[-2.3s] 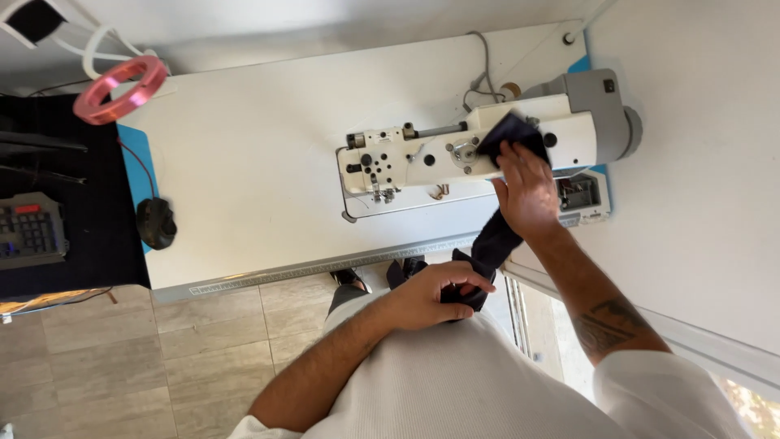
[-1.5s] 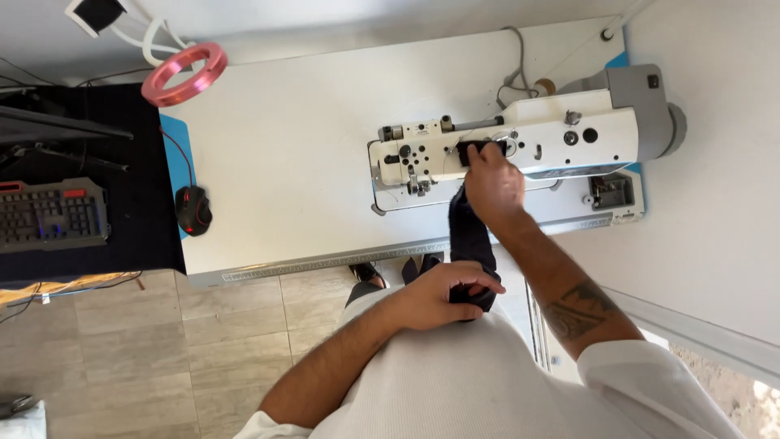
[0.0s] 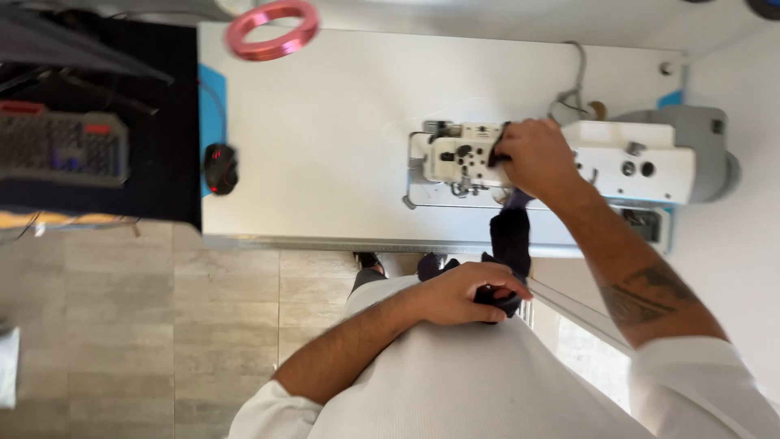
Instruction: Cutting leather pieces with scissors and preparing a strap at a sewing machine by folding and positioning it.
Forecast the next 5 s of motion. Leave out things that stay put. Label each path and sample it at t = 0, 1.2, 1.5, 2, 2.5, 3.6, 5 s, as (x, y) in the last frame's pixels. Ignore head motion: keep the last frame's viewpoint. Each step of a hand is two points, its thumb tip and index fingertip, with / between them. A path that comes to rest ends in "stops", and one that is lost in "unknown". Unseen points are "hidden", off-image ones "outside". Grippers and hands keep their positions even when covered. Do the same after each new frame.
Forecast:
dark cloth strip: (511, 234) (483, 244) (477, 245) (482, 245) (546, 253) (503, 252) (523, 256)
left hand: (506, 319)/(528, 302) (514, 333)/(537, 318) (511, 333)/(533, 318) (510, 330)/(531, 317) (517, 343)/(536, 328) (516, 337)/(527, 322) (518, 334)/(532, 320)
right hand: (499, 168)/(494, 164) (485, 172)/(484, 146) (474, 172)/(470, 142) (492, 162)/(500, 123) (651, 213)/(663, 204) (515, 189)/(508, 173) (555, 192)/(553, 188)

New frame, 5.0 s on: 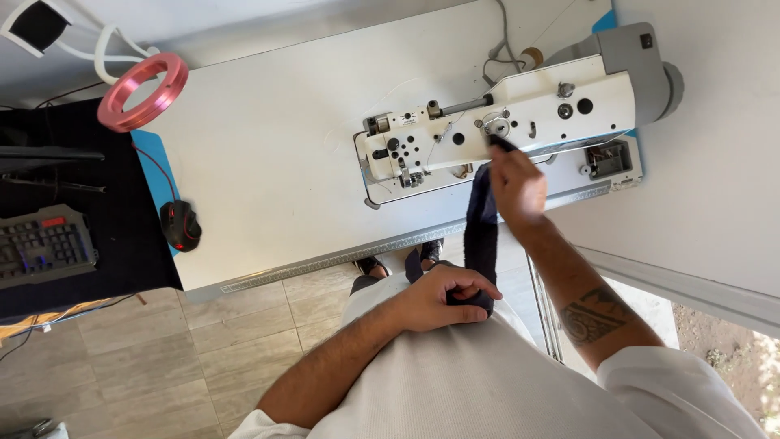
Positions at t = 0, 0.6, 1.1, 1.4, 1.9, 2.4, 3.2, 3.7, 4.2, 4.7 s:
dark cloth strip: (480, 232) (487, 230) (481, 220) (517, 214) (481, 214) (488, 221) (487, 176) (469, 185) (474, 182) (519, 192)
left hand: (486, 315)/(497, 298) (484, 313)/(495, 297) (488, 315)/(497, 302) (495, 318)/(503, 303) (495, 316)/(504, 301) (487, 313)/(497, 298) (507, 228)/(516, 194) (514, 205)/(517, 159) (514, 200)/(519, 156) (501, 248)/(500, 223)
right hand: (501, 156)/(498, 153) (512, 158)/(503, 141) (538, 174)/(531, 162) (553, 132)/(543, 123) (534, 130)/(539, 127) (552, 178)/(557, 180) (532, 166)/(536, 160) (542, 152)/(545, 149) (553, 134)/(560, 132) (569, 162)/(578, 161)

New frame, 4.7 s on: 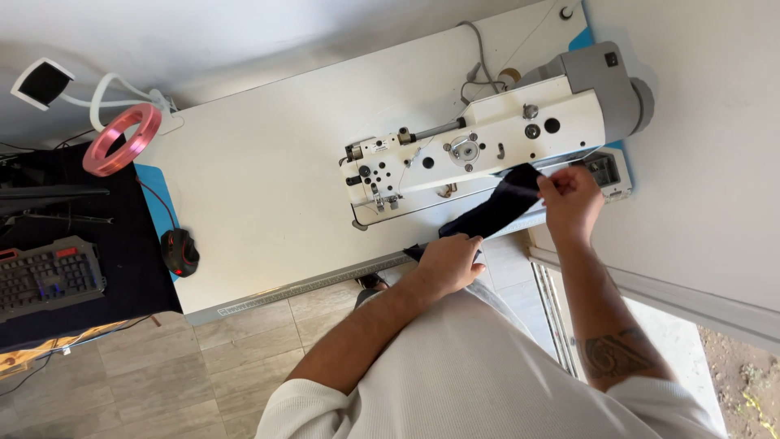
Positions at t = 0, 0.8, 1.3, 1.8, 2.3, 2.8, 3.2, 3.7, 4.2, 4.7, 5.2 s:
dark cloth strip: (494, 210) (496, 221) (515, 215) (424, 252) (428, 273) (388, 318) (336, 345) (312, 351) (346, 321) (334, 330) (286, 279)
small brass metal hardware: (446, 190) (446, 190) (446, 190) (446, 190) (446, 190) (438, 190) (400, 292) (494, 267) (501, 253) hidden hidden
left hand: (480, 265)/(479, 240) (484, 293)/(493, 269) (486, 294)/(496, 271) (475, 281)/(473, 280) (442, 290)/(436, 299) (390, 322)/(395, 332) (330, 343)/(336, 353) (305, 344)/(300, 364) (354, 326)/(353, 337) (327, 349)/(318, 337) (282, 408)/(270, 383)
right hand: (539, 179)/(548, 178) (565, 138)/(564, 138) (563, 106)/(566, 108) (511, 195)/(511, 191) (595, 64)/(608, 55) (446, 208)/(443, 196) (412, 288)/(406, 285) (494, 256)/(491, 249) (511, 232)/(499, 222) (335, 305)/(322, 292) (322, 283)/(290, 271)

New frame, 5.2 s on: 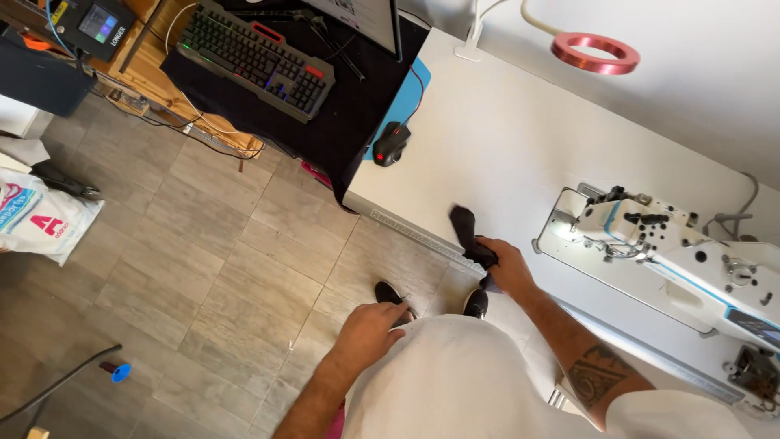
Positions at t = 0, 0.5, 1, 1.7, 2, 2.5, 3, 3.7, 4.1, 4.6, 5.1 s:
dark cloth strip: (470, 238) (474, 231) (534, 120) (478, 199) (451, 150) (428, 170) (533, 132) (448, 187) (425, 237) (409, 242) (321, 270)
black wired computer mouse: (391, 144) (391, 144) (391, 144) (395, 132) (350, 130) (331, 140) (354, 150) (401, 111) (408, 126) (395, 132) (395, 132)
left hand: (403, 332)/(407, 305) (366, 325)/(365, 298) unknown
right hand: (501, 265)/(478, 235) (442, 237)/(446, 206) (506, 86)/(521, 69) (447, 196)/(443, 167) (421, 134)/(409, 122) (397, 158)/(393, 147) (517, 84)/(534, 74) (427, 182)/(427, 155) (440, 250)/(442, 246) (403, 183)/(399, 174) (284, 272)/(281, 273)

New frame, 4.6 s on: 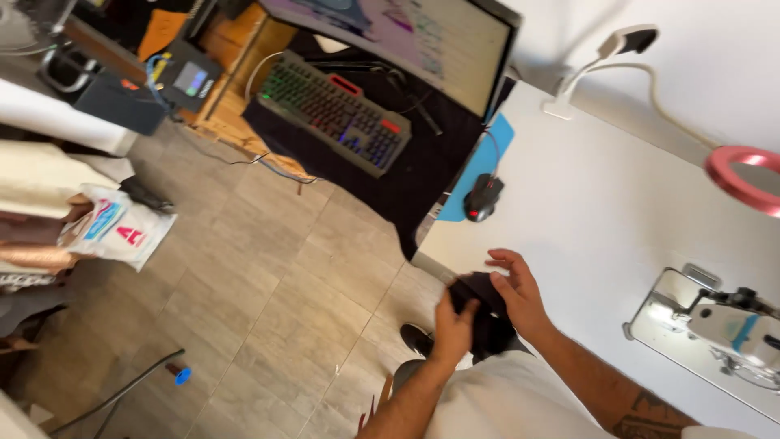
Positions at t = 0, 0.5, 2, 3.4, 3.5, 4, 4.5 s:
dark cloth strip: (484, 312) (392, 337) (439, 139) (439, 139) (439, 139) hidden hidden
tan leather piece: (160, 33) (160, 33) (155, 10) (419, 305) (482, 307) (515, 284) hidden
left hand: (474, 298)/(465, 275) (359, 371)/(353, 340) (134, 25)/(115, 5) (419, 298)/(435, 297) (459, 287)/(475, 287) (456, 325)/(456, 340) outside
right hand: (494, 271)/(488, 257) (364, 355)/(358, 349) (360, 205)/(391, 195) (338, 436)/(341, 414) outside/(337, 426) (351, 433)/(358, 426) outside

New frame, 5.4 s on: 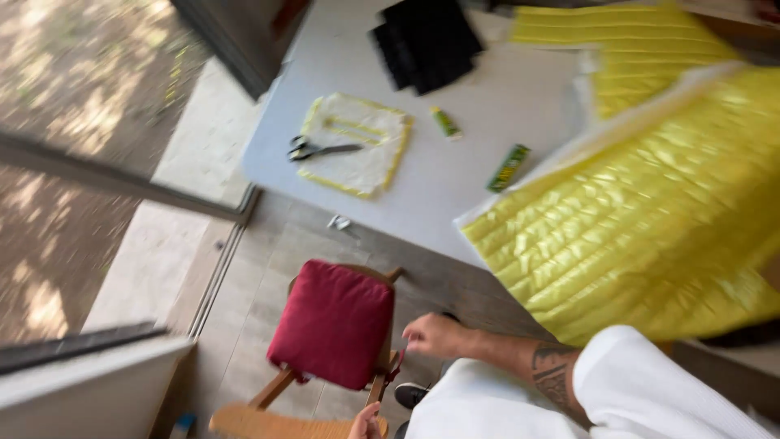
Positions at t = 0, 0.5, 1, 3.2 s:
right hand: (409, 344)/(406, 335) (486, 346)/(484, 333) (428, 413)/(425, 402) (406, 332)/(409, 326)

